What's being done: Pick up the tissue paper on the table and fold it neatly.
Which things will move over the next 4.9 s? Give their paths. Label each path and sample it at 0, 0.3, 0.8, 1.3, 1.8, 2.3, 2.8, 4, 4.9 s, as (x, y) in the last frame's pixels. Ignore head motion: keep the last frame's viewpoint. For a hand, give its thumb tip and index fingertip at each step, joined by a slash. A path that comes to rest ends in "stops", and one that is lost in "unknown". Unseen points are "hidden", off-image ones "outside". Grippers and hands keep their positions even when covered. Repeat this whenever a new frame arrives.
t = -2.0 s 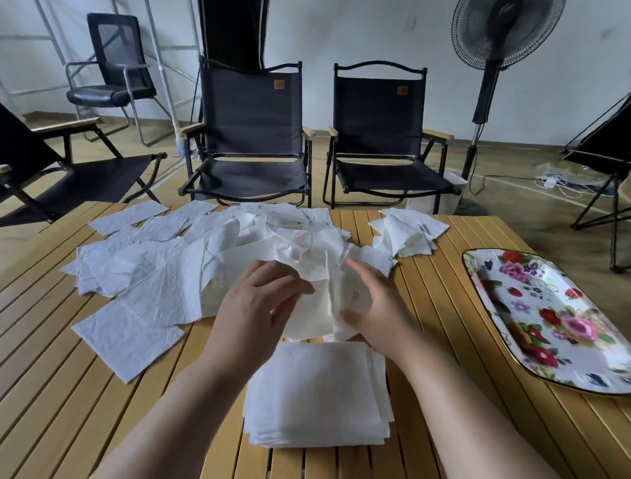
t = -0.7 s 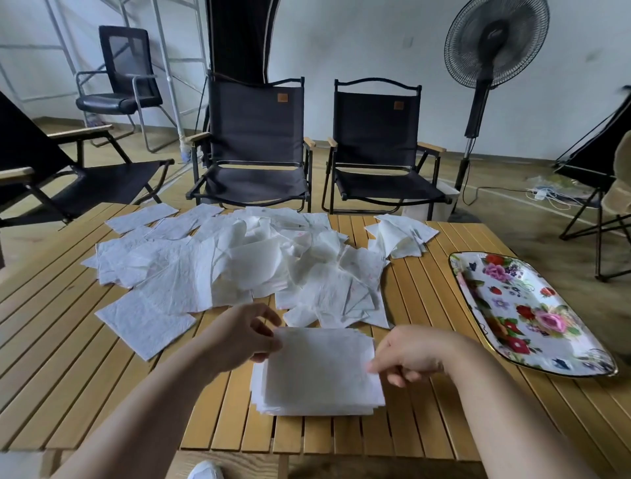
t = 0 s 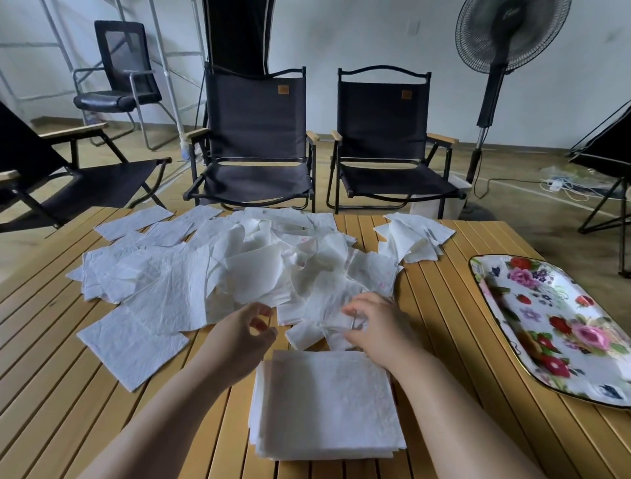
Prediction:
plain white tissue: (328, 300) (327, 299) (321, 308) (328, 402) (326, 404) (326, 404) (326, 404) hidden hidden
white tissue with pink print: hidden hidden hidden (350, 308) (339, 303) (338, 302) (329, 332) (326, 402) hidden
plain white tissue: hidden hidden hidden hidden hidden hidden hidden (346, 314) (322, 401)
left hand: (275, 322)/(273, 306) (283, 325)/(281, 306) (294, 302)/(299, 309) (294, 389)/(285, 408) (265, 330)/(260, 359) (277, 324)/(277, 331) (308, 322)/(297, 339) (286, 326)/(281, 323) (298, 367)/(291, 379)
right hand: (343, 327)/(341, 305) (347, 305)/(343, 302) (330, 315)/(332, 313) (356, 386)/(379, 405) (348, 329)/(346, 302) (354, 297)/(355, 309) (356, 298)/(352, 298) (374, 300)/(371, 302) (358, 373)/(367, 373)

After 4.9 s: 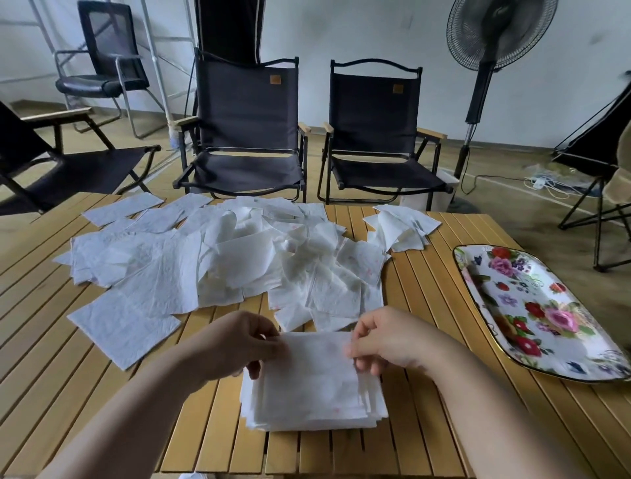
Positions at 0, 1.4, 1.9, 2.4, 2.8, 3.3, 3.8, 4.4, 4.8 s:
plain white tissue: (333, 294) (321, 296) (314, 268) (311, 382) (305, 389) stops
creased white tissue: hidden hidden hidden (327, 302) (327, 302) (313, 301) (303, 294) (324, 325) (300, 333)
left hand: (288, 345)/(281, 356) (268, 310)/(270, 323) (290, 298)/(273, 265) (289, 327)/(287, 338) (281, 318)/(276, 332) (267, 310)/(271, 316) (295, 294)/(300, 285) (305, 315)/(310, 310) (298, 311)/(299, 314)
right hand: (345, 351)/(353, 351) (333, 320)/(337, 319) (345, 257)/(349, 259) (361, 367)/(361, 365) (356, 306)/(356, 300) (326, 295)/(320, 297) (330, 278)/(330, 274) (330, 283)/(331, 286) (325, 316)/(331, 311)

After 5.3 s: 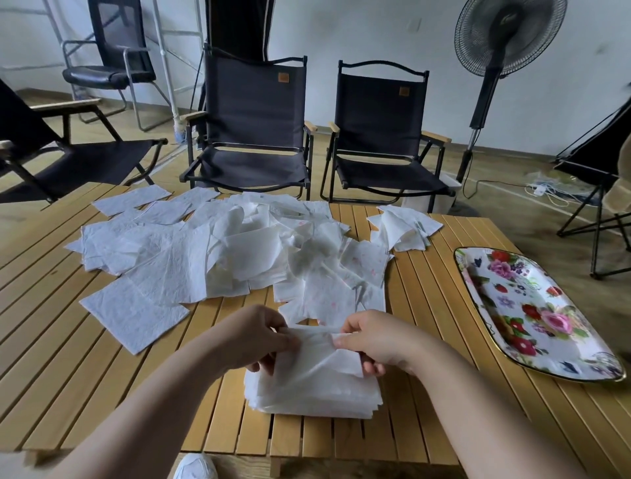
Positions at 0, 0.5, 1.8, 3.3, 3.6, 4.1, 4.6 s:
white tissue with faint pink print: (327, 294) (327, 294) (343, 271) (321, 364) stops
left hand: (297, 341)/(288, 351) (297, 338)/(289, 344) (292, 295)/(288, 286) (292, 334)/(289, 325) (296, 331)/(291, 332) (295, 319)/(286, 312) (277, 300)/(278, 302)
right hand: (331, 340)/(338, 345) (343, 354)/(346, 351) (361, 268)/(367, 270) (347, 326)/(347, 326) (347, 323)/(349, 321) (352, 308)/(357, 314) (349, 309)/(351, 311)

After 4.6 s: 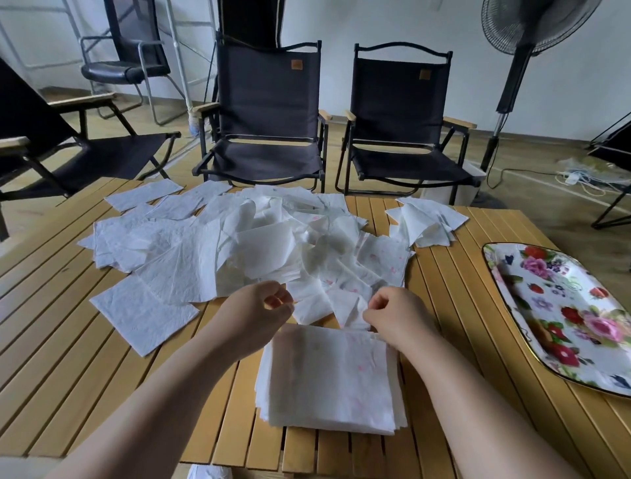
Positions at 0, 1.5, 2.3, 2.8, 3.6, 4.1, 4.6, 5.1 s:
white tissue with pink print: (347, 303) (329, 365) (329, 370) (342, 326) (344, 308) (329, 335) (346, 369) (341, 377)
left hand: (290, 302)/(291, 304) (312, 337)/(304, 354) (331, 346)/(321, 333) (317, 307)/(313, 316) (324, 290)/(323, 300) (310, 296)/(318, 309) (328, 314)/(327, 325) (328, 346)/(322, 337)
right hand: (368, 311)/(369, 313) (363, 355)/(370, 362) (357, 385)/(381, 407) (371, 304)/(378, 322) (385, 280)/(379, 295) (351, 322)/(351, 311) (354, 327)/(359, 317) (363, 368)/(361, 356)

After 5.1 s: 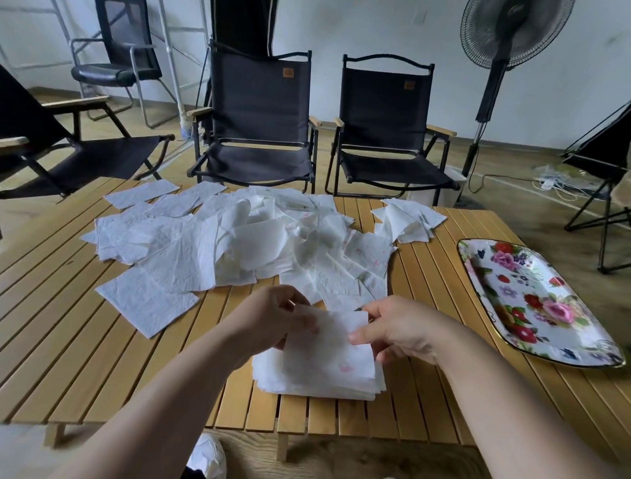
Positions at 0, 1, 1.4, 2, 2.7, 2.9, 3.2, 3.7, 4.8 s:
plain white tissue: (340, 281) (340, 281) (332, 276) (334, 253) (332, 287) (354, 295) (360, 294) (330, 299) (317, 349)
left hand: (318, 322)/(313, 315) (319, 338)/(302, 317) (309, 304)/(296, 315) (304, 277)/(287, 265) (299, 294)/(300, 288) (310, 319)/(316, 309) (315, 314)/(315, 310) (296, 296)/(281, 319) (294, 289)/(282, 278)
right hand: (347, 341)/(346, 333) (346, 295)/(354, 279) (343, 286)/(344, 283) (348, 256)/(345, 253) (356, 273)/(354, 277) (365, 294)/(363, 281) (366, 296)/(357, 275) (362, 305)/(363, 313) (360, 261)/(358, 263)

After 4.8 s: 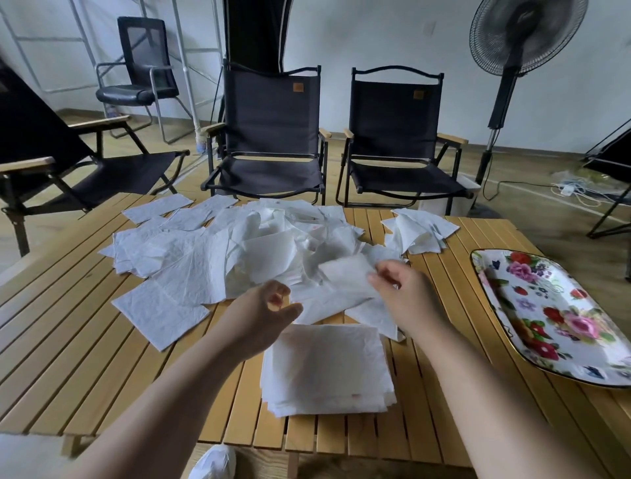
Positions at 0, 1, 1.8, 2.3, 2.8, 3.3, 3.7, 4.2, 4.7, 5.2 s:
plain white tissue: (348, 276) (322, 368) (322, 368) (322, 368) (322, 368) (322, 368) hidden hidden hidden hidden
small white tissue with pink marks: (378, 261) (378, 261) (378, 261) (381, 274) (359, 270) (334, 292) (326, 355) (330, 354) stops
left hand: (302, 303)/(290, 291) (298, 295)/(296, 305) (293, 300)/(299, 302) (295, 300)/(300, 302) (297, 298)/(304, 303) (309, 283)/(313, 292) (303, 339)/(305, 343) (294, 332)/(294, 339) (294, 329)/(295, 336) (283, 304)/(289, 307)
right hand: (369, 274)/(367, 276) (385, 296)/(377, 293) (368, 294)/(366, 291) (371, 291)/(372, 290) (375, 276)/(379, 287) (368, 276)/(356, 267) (365, 344)/(376, 357) (368, 324)/(373, 327) (365, 312)/(363, 315) (381, 313)/(391, 290)

